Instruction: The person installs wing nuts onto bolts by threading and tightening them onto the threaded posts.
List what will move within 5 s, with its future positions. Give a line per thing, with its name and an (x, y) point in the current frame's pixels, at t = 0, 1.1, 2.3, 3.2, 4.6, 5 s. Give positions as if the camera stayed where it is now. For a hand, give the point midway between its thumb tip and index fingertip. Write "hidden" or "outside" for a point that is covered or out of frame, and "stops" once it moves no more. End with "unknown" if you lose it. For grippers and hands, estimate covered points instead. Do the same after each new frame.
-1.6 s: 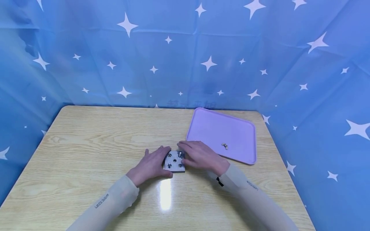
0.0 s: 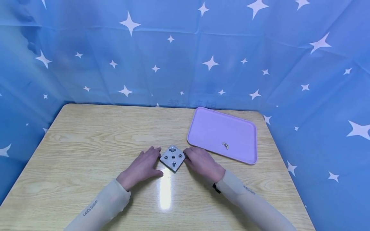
small metal wing nut: (225, 146) (225, 146) hidden (225, 148) (186, 157) (180, 158)
left hand: (165, 166) (171, 158) unknown
right hand: (189, 158) (184, 159) (228, 139) (232, 148) (192, 158) (184, 159)

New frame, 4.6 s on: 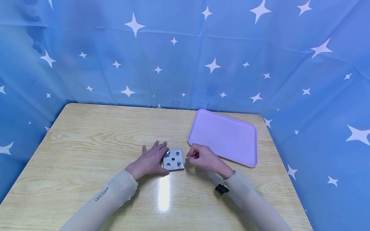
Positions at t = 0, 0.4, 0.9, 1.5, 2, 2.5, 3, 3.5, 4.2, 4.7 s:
small metal wing nut: (187, 158) (181, 159) (178, 162) stops
right hand: (193, 159) (185, 160) (182, 164) stops

